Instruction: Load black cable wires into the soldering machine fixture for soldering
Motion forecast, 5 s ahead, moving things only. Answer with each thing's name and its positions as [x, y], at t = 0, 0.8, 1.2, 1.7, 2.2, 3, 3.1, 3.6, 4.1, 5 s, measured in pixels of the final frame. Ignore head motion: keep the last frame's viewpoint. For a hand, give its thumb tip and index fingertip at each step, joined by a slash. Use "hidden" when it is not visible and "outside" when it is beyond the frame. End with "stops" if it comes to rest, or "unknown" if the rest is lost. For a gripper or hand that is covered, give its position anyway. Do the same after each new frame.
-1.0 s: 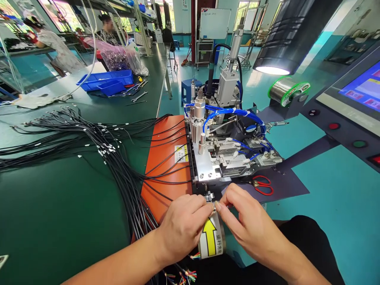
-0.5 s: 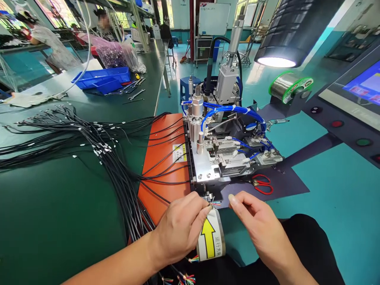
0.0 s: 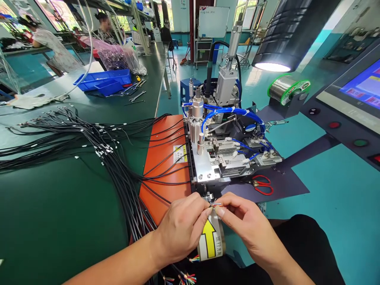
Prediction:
black cable with colored wire ends: [154, 222] [153, 223] [153, 224] [154, 222] [154, 223] [154, 222] [153, 222] [153, 194] [153, 199] [154, 198]
left hand: [208, 212]/[210, 216] [208, 212]/[209, 217] [210, 215]/[209, 221] [208, 212]/[209, 217] [208, 212]/[209, 217] [208, 212]/[209, 217] [209, 213]/[210, 217] [193, 207]/[206, 203] [190, 203]/[205, 199] [192, 201]/[204, 199]
right hand: [217, 208]/[212, 209] [219, 207]/[212, 209] [220, 207]/[219, 218] [217, 213]/[216, 204] [226, 213]/[220, 206] [218, 198]/[219, 210] [217, 199]/[219, 211] [219, 195]/[217, 204] [216, 190]/[214, 200] [216, 191]/[215, 201]

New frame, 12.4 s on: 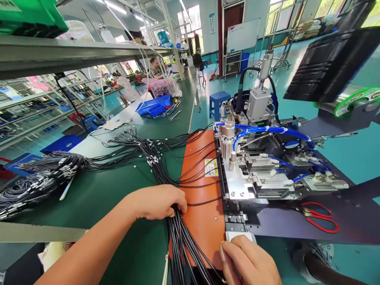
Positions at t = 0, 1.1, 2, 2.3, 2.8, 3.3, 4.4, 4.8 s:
black cable with colored wire ends: [179, 215] [191, 213] [192, 213] [191, 213] [192, 212] [191, 213] [189, 209] [189, 209]
left hand: [169, 213]/[185, 218] [239, 234]/[247, 237] [236, 229]/[242, 233] [236, 229]/[238, 235] [236, 230]/[239, 235] [236, 229]/[241, 234] [222, 221]/[241, 220] [222, 219]/[240, 219]
right hand: [228, 253]/[221, 251] [271, 239]/[263, 230] [256, 236]/[249, 228] [258, 241]/[249, 227] [249, 236]/[243, 238] [255, 220]/[250, 231] [250, 210]/[248, 221] [250, 211]/[248, 221]

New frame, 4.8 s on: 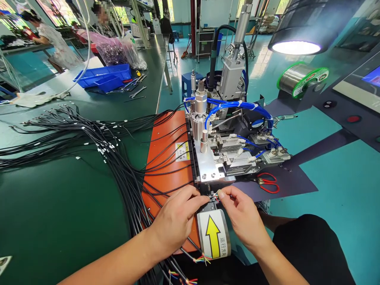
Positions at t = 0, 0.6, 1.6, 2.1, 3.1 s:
left hand: [193, 205]/[211, 201] [200, 204]/[210, 201] [202, 205]/[210, 201] [201, 205]/[210, 200] [198, 205]/[209, 200]

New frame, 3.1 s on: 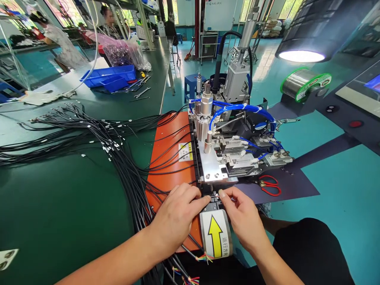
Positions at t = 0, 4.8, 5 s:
left hand: [201, 204]/[211, 200] [172, 126]/[170, 128] [173, 128]/[170, 128]

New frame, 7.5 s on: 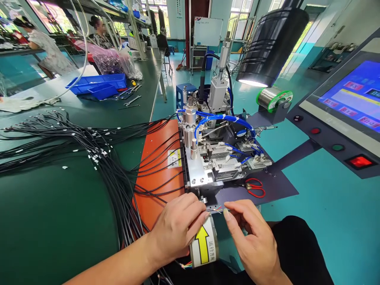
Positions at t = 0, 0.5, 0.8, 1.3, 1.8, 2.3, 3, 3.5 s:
right hand: [228, 214]/[225, 208] [225, 206]/[220, 205] [222, 202]/[216, 203] [226, 212]/[220, 207] [222, 215]/[216, 208] [222, 214]/[216, 210] [216, 222]/[210, 214] [224, 208]/[220, 216]

